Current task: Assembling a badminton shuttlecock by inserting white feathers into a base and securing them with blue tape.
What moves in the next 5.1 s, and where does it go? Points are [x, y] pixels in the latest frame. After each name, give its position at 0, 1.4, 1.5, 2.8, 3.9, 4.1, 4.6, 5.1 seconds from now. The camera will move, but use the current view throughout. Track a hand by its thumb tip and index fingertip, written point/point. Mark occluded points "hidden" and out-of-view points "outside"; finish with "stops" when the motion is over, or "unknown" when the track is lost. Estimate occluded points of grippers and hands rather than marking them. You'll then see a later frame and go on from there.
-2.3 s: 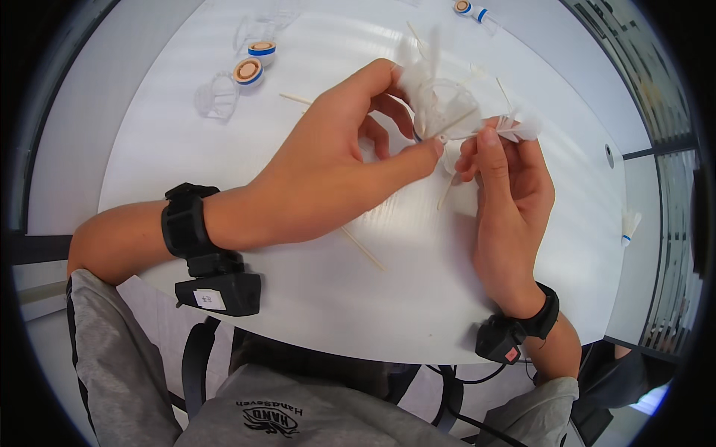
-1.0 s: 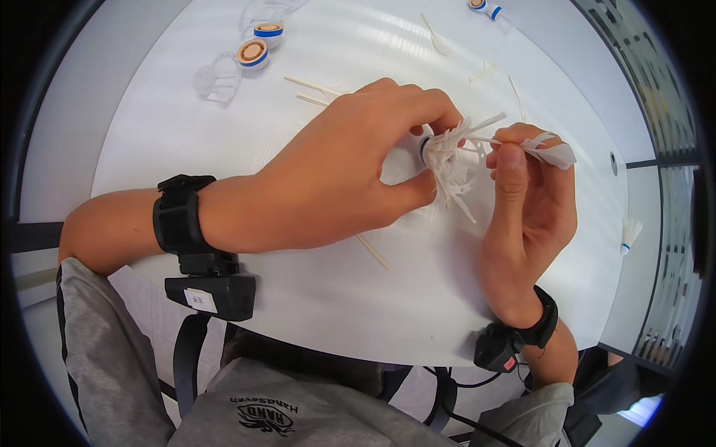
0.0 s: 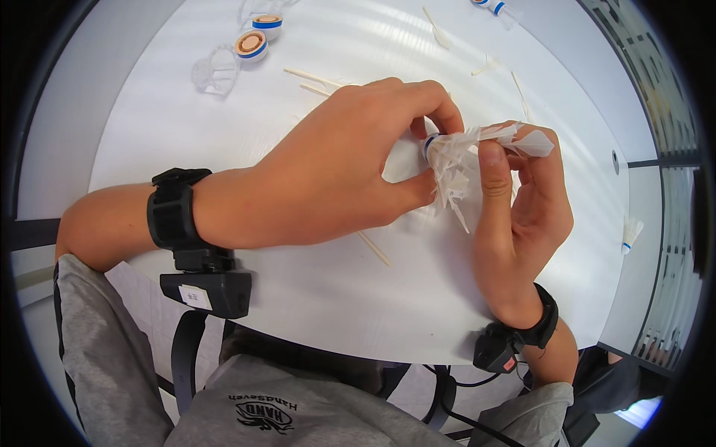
partly assembled shuttlecock with blue band: [451, 160] [450, 161] [451, 161] [450, 73] [466, 76] [469, 72] [479, 89] [467, 64]
white feather: [517, 141] [501, 147] [502, 147] hidden hidden hidden hidden hidden
white feather: hidden hidden hidden hidden hidden hidden [423, 133] [420, 111]
left hand: [417, 171]/[448, 129] [423, 177]/[447, 132] [423, 176]/[448, 130] [431, 122]/[429, 88] [439, 132]/[444, 91] [441, 131]/[451, 91] [447, 149]/[460, 104] [438, 121]/[454, 73]
right hand: [480, 144]/[489, 134] [492, 154]/[496, 140] [493, 153]/[496, 141] [477, 164]/[491, 103] [456, 153]/[470, 134] [459, 151]/[478, 133] [469, 149]/[499, 116] [489, 138]/[488, 108]

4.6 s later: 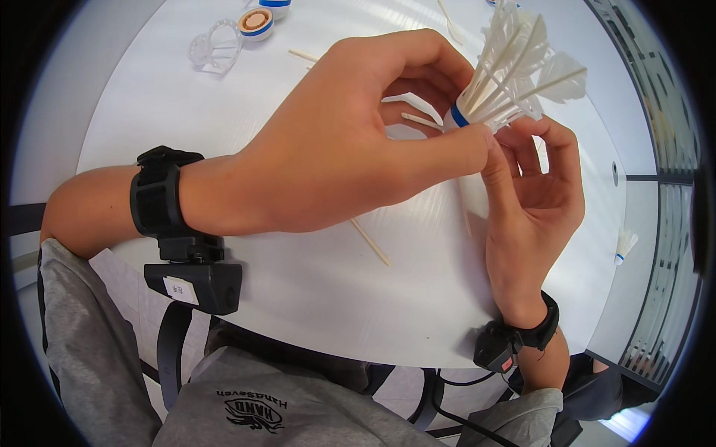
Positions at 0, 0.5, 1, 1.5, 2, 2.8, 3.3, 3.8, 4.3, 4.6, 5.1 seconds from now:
partly assembled shuttlecock with blue band: [499, 85] [491, 58] [500, 83] [499, 73] [498, 119] [472, 158] [468, 165] [474, 172] [484, 162] [484, 161] [480, 169]
white feather: [436, 125] [435, 102] [440, 109] [518, 132] [518, 135] [518, 139] [523, 123] [544, 116] [566, 132] [565, 130] [563, 136]
left hand: [462, 143]/[477, 99] [457, 112]/[476, 66] [467, 149]/[491, 101] [471, 133]/[488, 86] [461, 169]/[484, 112] [431, 187]/[473, 144] [408, 195]/[463, 143] [421, 207]/[476, 157] [440, 184]/[471, 145] [430, 187]/[460, 146] [433, 197]/[459, 156]
right hand: [482, 145]/[515, 115] [504, 136]/[503, 106] [513, 128]/[532, 106] [510, 136]/[520, 112] [509, 142]/[508, 99] [537, 150]/[527, 115] [514, 136]/[510, 103] [521, 139]/[510, 110] [555, 153]/[551, 121] [553, 148]/[545, 114] [536, 160]/[539, 117]

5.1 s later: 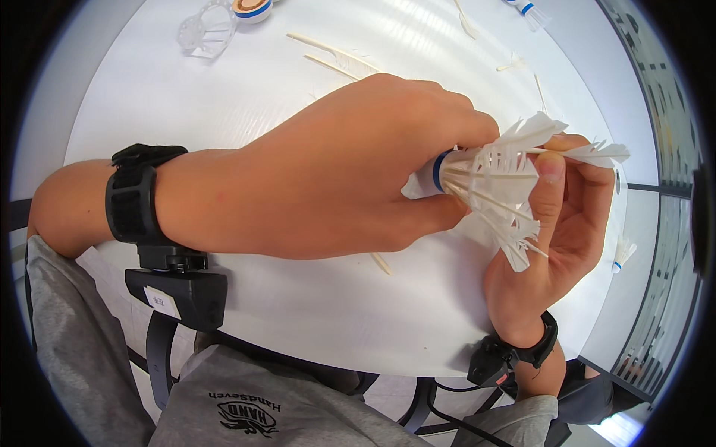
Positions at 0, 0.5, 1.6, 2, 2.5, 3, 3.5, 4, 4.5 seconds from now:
partly assembled shuttlecock with blue band: [488, 179] [477, 174] [472, 204] [473, 209] [477, 207] [478, 206] [477, 204] [472, 207] [468, 202]
white feather: [582, 153] [569, 166] [569, 184] [541, 159] [559, 155] [575, 190] [560, 180] [565, 190] [544, 179]
left hand: [436, 206]/[466, 164] [427, 190]/[473, 151] [419, 214]/[470, 185] [428, 212]/[468, 178] [426, 221]/[465, 181] [431, 210]/[477, 180] [431, 221]/[470, 176] [435, 222]/[467, 181] [426, 221]/[469, 185]
right hand: [552, 177]/[557, 128] [534, 166]/[530, 137] [519, 187]/[522, 152] [495, 187]/[502, 156] [521, 186]/[527, 141] [570, 208]/[555, 168] [558, 204]/[549, 172] [569, 205]/[556, 174] [533, 192]/[524, 171]

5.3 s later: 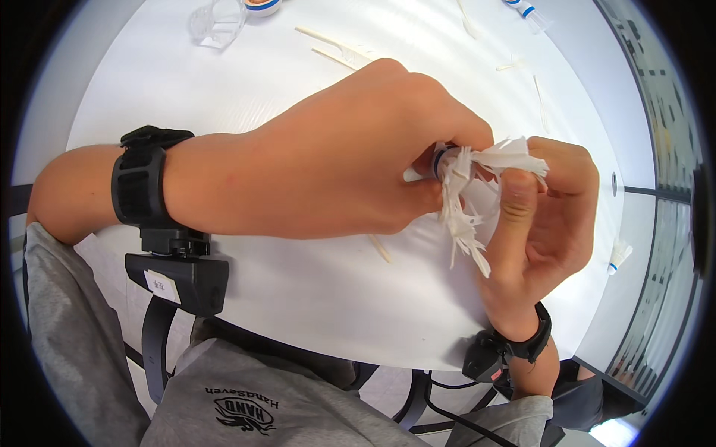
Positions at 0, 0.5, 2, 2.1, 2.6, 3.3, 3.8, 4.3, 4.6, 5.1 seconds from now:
partly assembled shuttlecock with blue band: [464, 184] [458, 163] [466, 35] [467, 36] [473, 48] [462, 155] [483, 177] [487, 156] [495, 114] [502, 70]
white feather: [524, 163] [498, 138] hidden hidden hidden hidden hidden hidden hidden hidden
white feather: hidden hidden [446, 171] [446, 171] [455, 171] [544, 131] [530, 147] [515, 149] [506, 151] [490, 154]
left hand: [419, 206]/[472, 164] [434, 174]/[457, 146] [487, 81]/[469, 46] [483, 84]/[464, 49] [488, 99]/[469, 59] [418, 172]/[466, 129] [433, 183]/[479, 140] [437, 168]/[480, 100] [473, 137]/[479, 65] [490, 104]/[464, 42]
right hand: [506, 169]/[510, 156] [484, 137]/[495, 146] [441, 224]/[478, 106] [439, 227]/[476, 115] [451, 208]/[521, 116] [598, 138]/[553, 110] [588, 144]/[526, 112] [583, 143]/[527, 107] [556, 157]/[512, 167] [492, 196]/[484, 195]

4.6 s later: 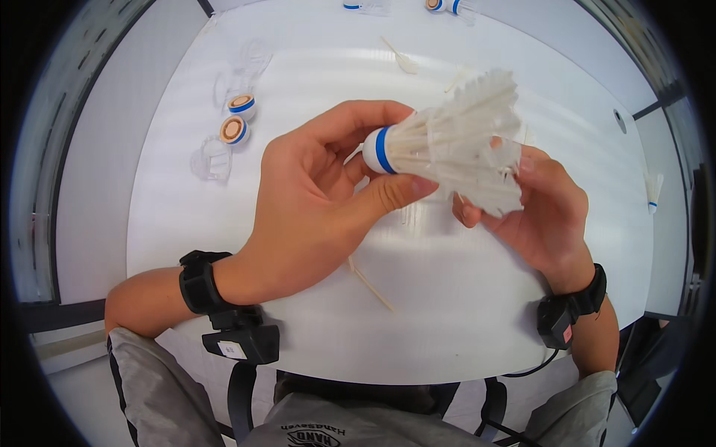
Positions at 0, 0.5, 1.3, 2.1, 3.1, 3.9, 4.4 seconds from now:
partly assembled shuttlecock with blue band: [442, 148] [430, 105] [476, 162] [464, 148] [474, 154] [477, 138] [461, 138]
white feather: [472, 171] [460, 179] [470, 229] [470, 214] [468, 214] [470, 201] hidden
left hand: [426, 181]/[415, 106] [424, 149]/[396, 89] [444, 198]/[444, 136] [441, 197]/[437, 123] [441, 204]/[443, 124] [435, 195]/[433, 112] [419, 191]/[423, 134]
right hand: [522, 153]/[482, 184] [476, 216]/[467, 219] [477, 217]/[439, 207] [469, 236]/[480, 246] [477, 249]/[438, 177] [466, 223]/[460, 229] [499, 150]/[480, 142]

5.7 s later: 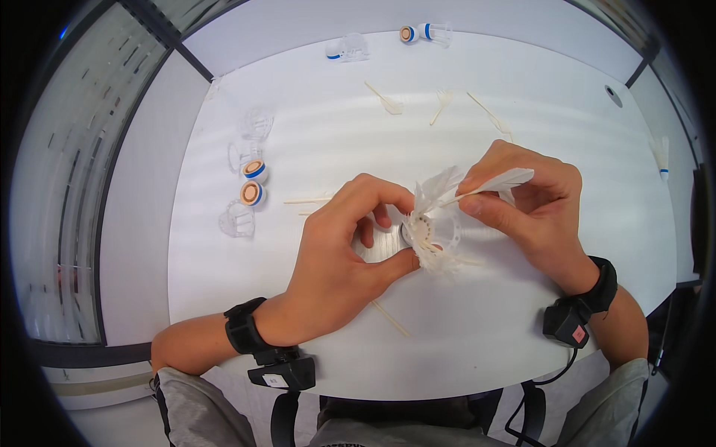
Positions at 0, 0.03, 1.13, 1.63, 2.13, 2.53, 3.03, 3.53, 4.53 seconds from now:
partly assembled shuttlecock with blue band: [427, 229] [427, 229] [429, 236] [430, 236] [429, 238] [430, 242] stops
white feather: [490, 186] [490, 184] [477, 201] [480, 193] [473, 205] [473, 212] [472, 217] stops
left hand: [418, 250]/[410, 211] [420, 251]/[412, 211] [415, 251]/[415, 217] [425, 253]/[416, 221] [422, 251]/[417, 223] [423, 253]/[415, 226] stops
right hand: [464, 204]/[465, 193] [464, 204]/[466, 192] [459, 218]/[461, 201] [472, 204]/[479, 197] [468, 215]/[479, 212] [467, 223]/[481, 218] [464, 228]/[487, 223] [473, 227]/[503, 220] [473, 228]/[497, 222]

